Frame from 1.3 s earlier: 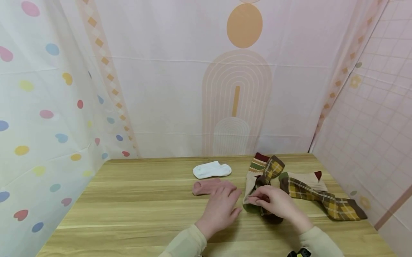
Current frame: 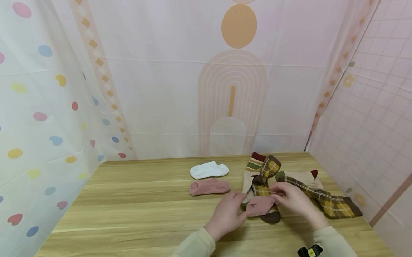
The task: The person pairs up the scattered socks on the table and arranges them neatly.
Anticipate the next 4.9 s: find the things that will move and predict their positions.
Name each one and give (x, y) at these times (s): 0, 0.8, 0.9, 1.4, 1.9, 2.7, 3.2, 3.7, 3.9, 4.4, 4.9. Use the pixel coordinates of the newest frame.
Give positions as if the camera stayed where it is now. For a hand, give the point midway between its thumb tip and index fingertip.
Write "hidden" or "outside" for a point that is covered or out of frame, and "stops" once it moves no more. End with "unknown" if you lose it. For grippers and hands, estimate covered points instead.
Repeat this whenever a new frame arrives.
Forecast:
pink ankle sock: (261, 206) (263, 204) (263, 204) (264, 204) (264, 204) (265, 203) (264, 199) (259, 193) (257, 192) (252, 190) (244, 190)
left hand: (238, 202) (242, 206) (243, 207) (243, 210) (242, 213) (242, 207) (238, 199) (230, 188) (227, 188) (221, 185) (216, 185)
right hand: (260, 192) (267, 194) (267, 194) (268, 193) (265, 194) (267, 196) (269, 193) (266, 191) (265, 191) (262, 190) (255, 188)

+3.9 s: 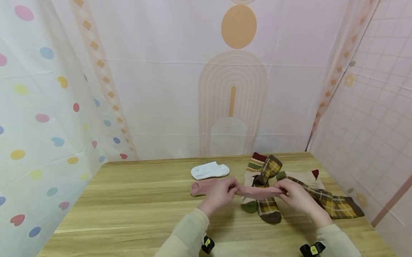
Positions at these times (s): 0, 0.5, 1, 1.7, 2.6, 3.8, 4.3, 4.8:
pink ankle sock: (258, 192) (253, 191) (245, 191) (227, 192) (215, 205) (214, 208) stops
left hand: (228, 188) (222, 185) (217, 185) (198, 185) (190, 199) (185, 197) (187, 196) (188, 201)
right hand: (266, 191) (262, 190) (255, 189) (235, 190) (220, 201) (219, 197) (218, 194) (215, 196)

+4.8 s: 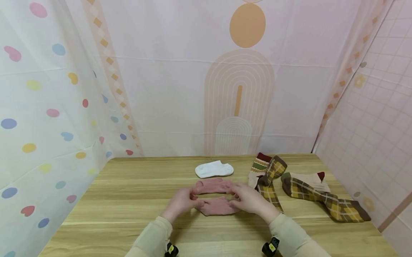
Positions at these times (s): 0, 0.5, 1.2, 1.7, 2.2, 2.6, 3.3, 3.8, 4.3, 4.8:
pink ankle sock: (217, 207) (217, 207) (217, 205) (218, 196) (217, 189) (216, 183) (215, 182) (214, 184) stops
left hand: (192, 198) (192, 203) (193, 199) (193, 189) (191, 184) (191, 179) (190, 177) (189, 179) stops
right hand: (219, 195) (218, 202) (221, 203) (224, 194) (224, 186) (223, 180) (219, 178) (218, 180) stops

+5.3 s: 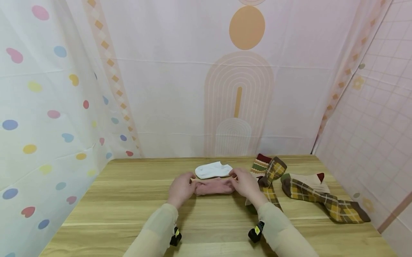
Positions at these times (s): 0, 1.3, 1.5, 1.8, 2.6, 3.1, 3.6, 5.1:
pink ankle sock: (214, 186) (214, 186) (214, 186) (214, 187) (213, 181) (212, 175) (212, 172) (215, 173)
pink ankle sock: hidden hidden hidden hidden (213, 187) (212, 181) (213, 177) hidden
white ankle socks: (213, 170) (213, 170) (213, 170) (213, 170) (214, 167) (214, 162) stops
left hand: (187, 180) (198, 200) (197, 201) (197, 202) (198, 195) (197, 186) (196, 181) (196, 180)
right hand: (219, 177) (213, 192) (213, 193) (213, 194) (213, 190) (209, 183) (204, 178) (218, 172)

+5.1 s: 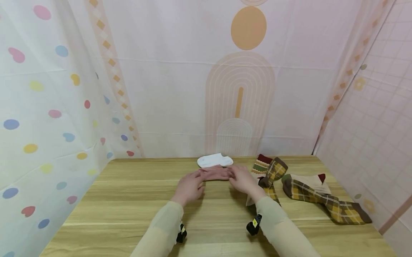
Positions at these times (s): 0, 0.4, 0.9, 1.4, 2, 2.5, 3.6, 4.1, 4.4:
beige sock with striped cuff: (258, 172) (258, 172) (258, 172) (258, 172) (258, 172) (258, 172) (258, 172) (253, 180) (253, 179)
left hand: (196, 180) (193, 181) (195, 183) (198, 186) (207, 191) (217, 196) (235, 200) (237, 197) (238, 199)
right hand: (219, 172) (223, 172) (226, 176) (234, 179) (247, 179) (248, 179) (251, 167) (252, 164) unknown

